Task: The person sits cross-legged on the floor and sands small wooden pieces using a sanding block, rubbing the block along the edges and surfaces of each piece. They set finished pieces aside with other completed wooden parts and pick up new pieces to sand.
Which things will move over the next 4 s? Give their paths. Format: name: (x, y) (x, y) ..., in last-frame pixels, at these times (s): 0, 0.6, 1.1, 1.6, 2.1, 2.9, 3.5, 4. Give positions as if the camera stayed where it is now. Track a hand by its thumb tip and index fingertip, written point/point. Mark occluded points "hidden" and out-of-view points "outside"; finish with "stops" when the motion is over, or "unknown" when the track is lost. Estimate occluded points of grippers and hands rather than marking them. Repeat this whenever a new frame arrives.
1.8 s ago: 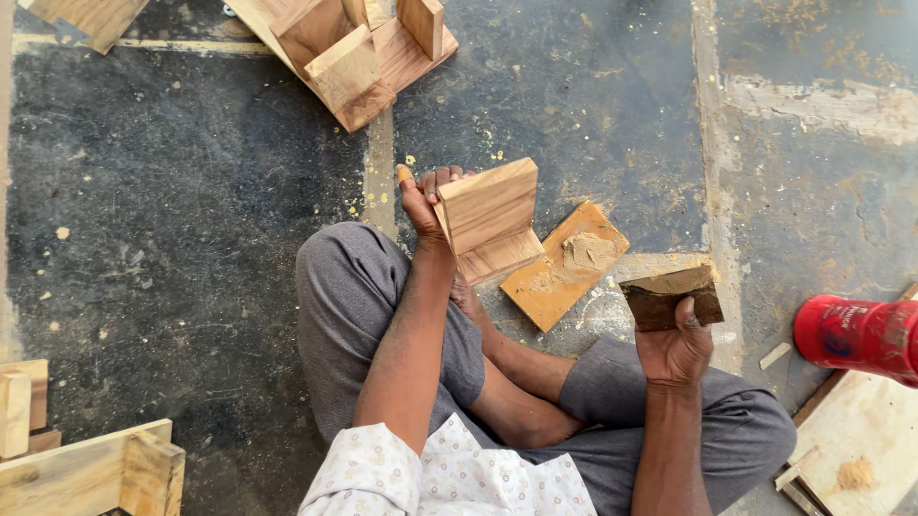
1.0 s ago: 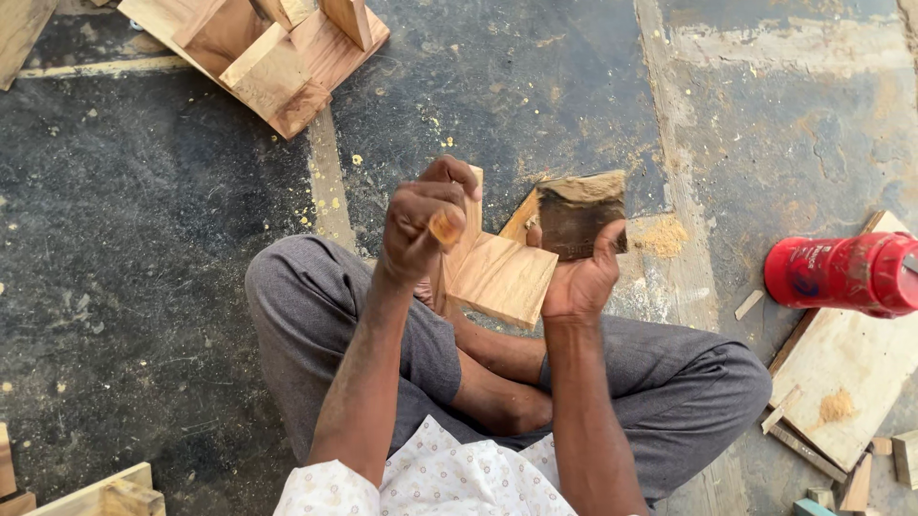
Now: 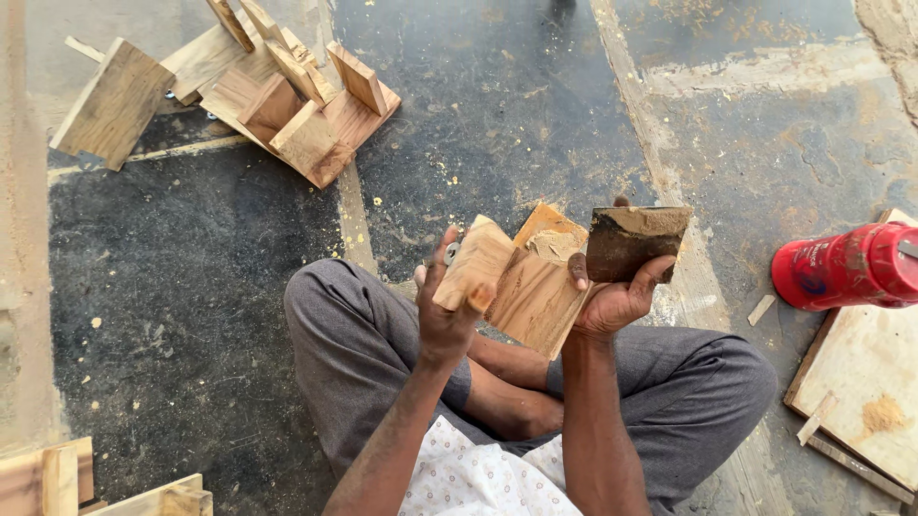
small L-shaped wooden shelf: (509, 287) (483, 295) (477, 296) (475, 335) (486, 354) (486, 357) (478, 366) (483, 349)
dark flat sanding block / scraper: (635, 244) (637, 257) (628, 253) (576, 312) (578, 343) (565, 344) (513, 341) (514, 319)
left hand: (482, 293)/(451, 233) (449, 270)/(441, 238) (421, 238)/(454, 246) (481, 247)/(494, 280) (495, 264)/(500, 287) (498, 268)/(498, 293) stops
right hand: (672, 262)/(653, 217) (675, 268)/(658, 238) (652, 256)/(641, 232) (565, 313)/(552, 289) (590, 359)/(550, 334) (576, 367)/(535, 339) (523, 368)/(508, 344) (534, 331)/(504, 319)

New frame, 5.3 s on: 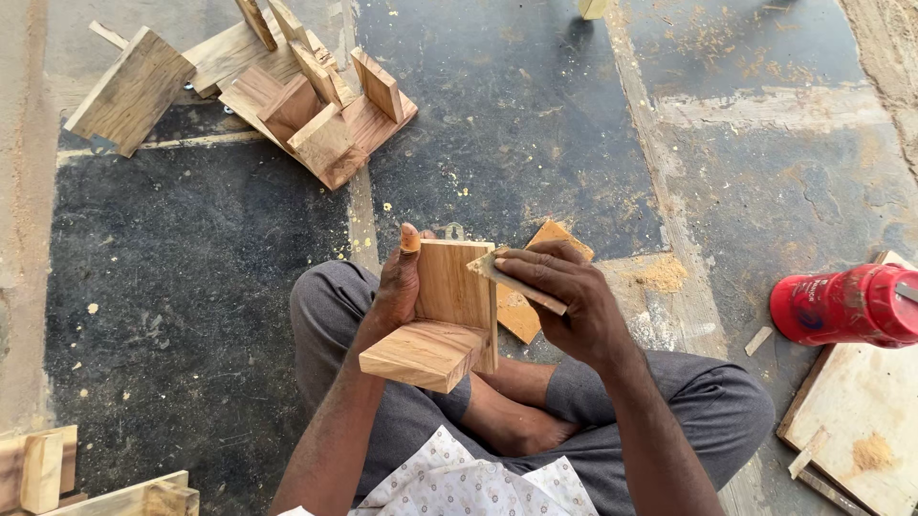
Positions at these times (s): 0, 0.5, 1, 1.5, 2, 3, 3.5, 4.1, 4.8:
small L-shaped wooden shelf: (442, 315) (433, 315) (472, 323) (529, 354) (486, 313) outside (111, 384) (98, 394) (118, 422)
dark flat sanding block / scraper: (516, 282) (509, 304) (599, 303) (606, 288) (638, 223) hidden hidden hidden (578, 235)
left hand: (405, 232)/(437, 249) (402, 243)/(426, 257) (430, 280)/(439, 269) (522, 324)/(511, 291) (463, 291)/(442, 256) outside (44, 395)/(32, 406) (69, 416)/(69, 417) (183, 327)/(150, 321)
right hand: (525, 291)/(499, 266) (516, 316)/(498, 296) (613, 308)/(607, 289) (629, 299)/(614, 270) (603, 223)/(591, 197) (440, 239)/(383, 245) (406, 272)/(393, 274) (441, 241)/(401, 249) (440, 256)/(417, 252)

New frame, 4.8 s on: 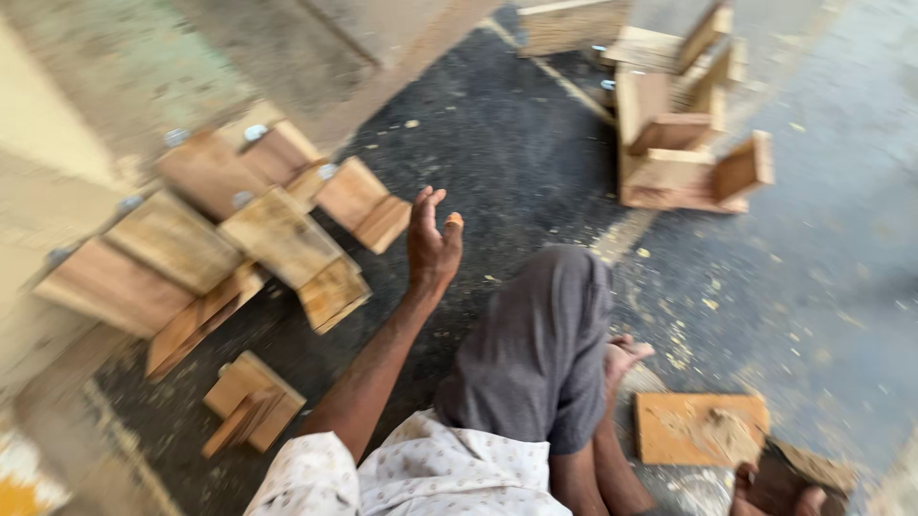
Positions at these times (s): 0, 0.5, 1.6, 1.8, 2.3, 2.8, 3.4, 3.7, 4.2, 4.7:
longer wooden shelf with dark ledge: (657, 118) (657, 118) (667, 348) (664, 368) (690, 382) (678, 354) (687, 340) (691, 345) (688, 346) (730, 310)
dark flat sanding block / scraper: (803, 480) outside outside outside outside outside outside outside (764, 515) outside
left hand: (457, 217)/(443, 193) (656, 193)/(644, 161) (644, 225)/(653, 262) (638, 259)/(653, 293) (677, 285)/(669, 316) (680, 277)/(676, 302) (664, 329)/(662, 301) (637, 342)/(637, 315) (634, 356)/(625, 323) (689, 295)/(713, 289)
right hand: (648, 356)/(629, 332) outside outside outside outside/(782, 515) outside/(776, 508) outside/(776, 505) outside/(779, 505) outside/(777, 504) outside

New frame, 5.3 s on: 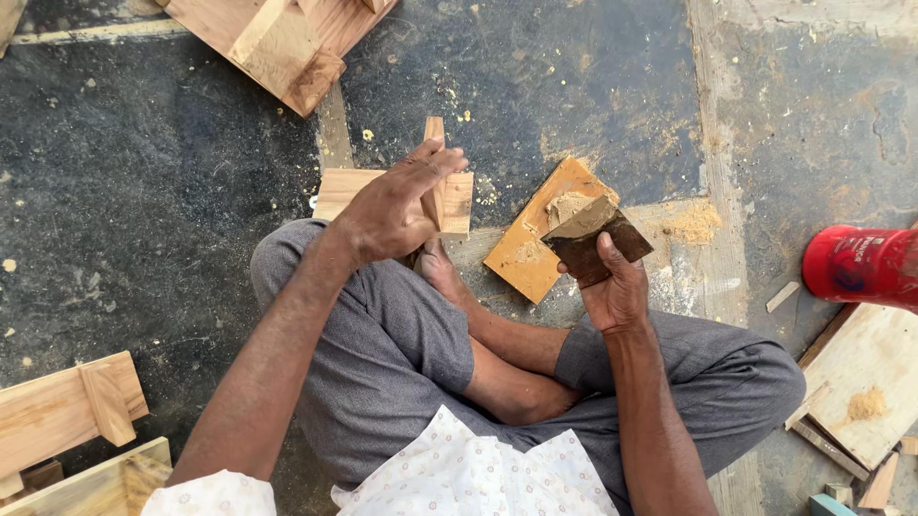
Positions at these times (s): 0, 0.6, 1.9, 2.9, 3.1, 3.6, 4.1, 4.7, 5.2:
longer wooden shelf with dark ledge: (402, 198) (395, 206) (423, 226) (413, 217) (419, 223) stops
dark flat sanding block / scraper: (597, 241) (534, 248) (514, 267) (596, 204) (614, 212) (611, 236) (537, 232) (510, 190) (495, 201)
left hand: (431, 215)/(453, 166) (461, 160)/(438, 111) (463, 232)/(428, 166) (482, 223)/(441, 149) (477, 224)/(441, 153) (473, 225)/(435, 154) (484, 227)/(444, 154) (477, 235)/(443, 158) (478, 241)/(449, 162)
right hand: (602, 236)/(594, 217) (530, 250)/(529, 233) (537, 286)/(517, 238) (608, 211)/(587, 199) (623, 228)/(608, 200) (626, 251)/(608, 230) (564, 240)/(528, 222) (521, 221)/(490, 220) (509, 230)/(498, 236)

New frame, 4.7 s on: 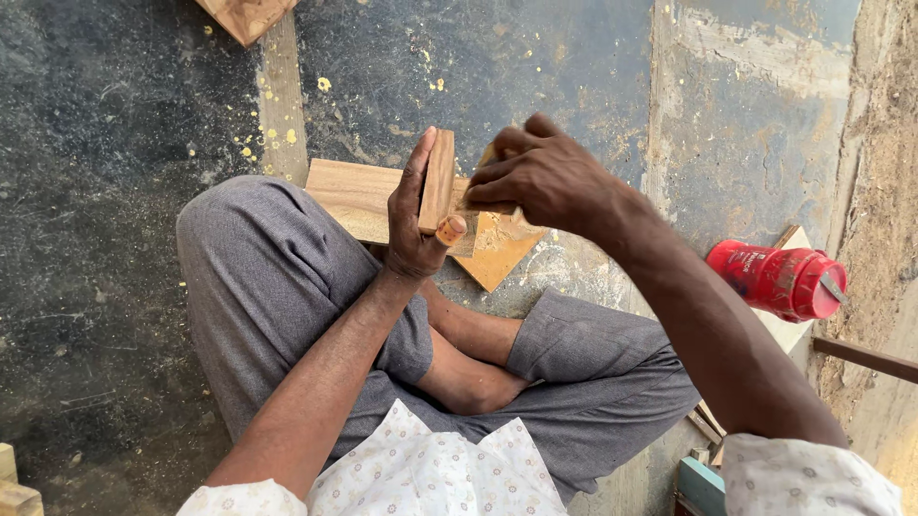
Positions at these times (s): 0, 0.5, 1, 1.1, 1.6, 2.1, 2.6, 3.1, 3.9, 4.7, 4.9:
longer wooden shelf with dark ledge: (394, 202) (394, 200) (402, 202) (401, 201) (396, 203) (399, 199) (407, 194) (410, 201) (406, 171) (392, 171) (394, 171)
dark flat sanding block / scraper: (489, 179) (471, 188) (514, 209) (496, 217) (469, 205) (521, 224) (474, 263) (477, 267) (514, 273) (511, 253) (511, 253)
left hand: (461, 224)/(425, 134) (460, 229)/(430, 138) (463, 217)/(430, 134) (462, 217)/(429, 134) (462, 220)/(426, 134) (441, 204)/(412, 118) (339, 204)/(359, 106) (363, 211)/(364, 116) (362, 167)/(358, 84) (346, 165)/(333, 83) (351, 166)/(338, 84)
right hand: (497, 212)/(465, 207) (482, 220)/(468, 225) (513, 228)/(484, 220) (505, 240)/(475, 226) (500, 203)/(489, 208) (534, 239)/(516, 223) (469, 272)/(470, 237) (474, 278)/(460, 242) (520, 275)/(518, 256) (405, 283)/(412, 274) (464, 266)/(462, 260)

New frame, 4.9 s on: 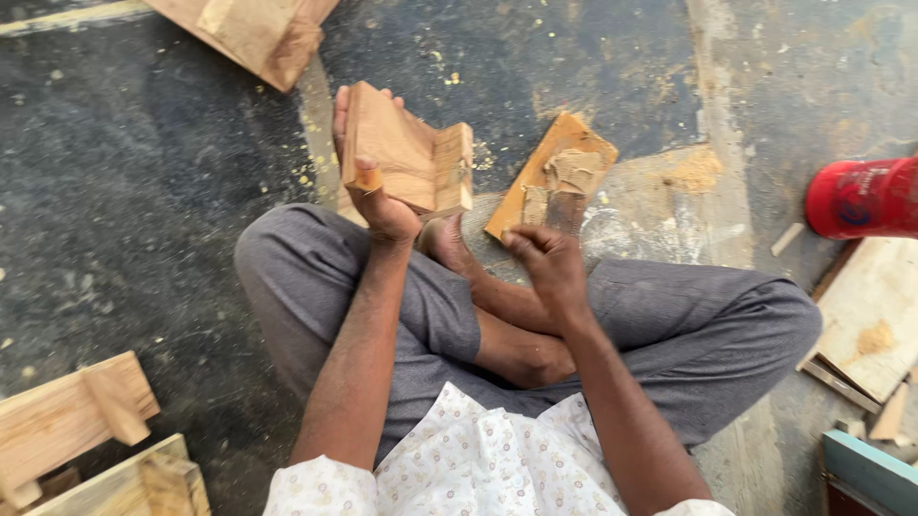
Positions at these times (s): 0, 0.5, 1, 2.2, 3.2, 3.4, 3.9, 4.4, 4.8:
longer wooden shelf with dark ledge: (406, 155) (419, 156) (430, 162) (460, 164) (455, 161) (453, 161) (456, 164) (459, 163) (463, 160)
dark flat sanding block / scraper: (552, 212) (551, 223) (571, 209) (576, 204) (532, 220) (566, 199) (581, 190) (553, 228) (574, 187)
left hand: (360, 157)/(345, 90) (378, 157)/(362, 90) (396, 161)/(392, 89) (535, 198)/(515, 118) (536, 158)/(527, 121) (535, 157)/(527, 121) (522, 181)/(516, 122) (504, 164)/(505, 105) (477, 154)/(486, 96)
right hand: (509, 239)/(508, 233) (576, 217)/(596, 210) (574, 214)/(569, 194) (585, 211)/(570, 191) (541, 227)/(524, 225) (569, 208)/(552, 194) (576, 197)/(577, 178) (552, 242)/(554, 224) (562, 202)/(562, 182)

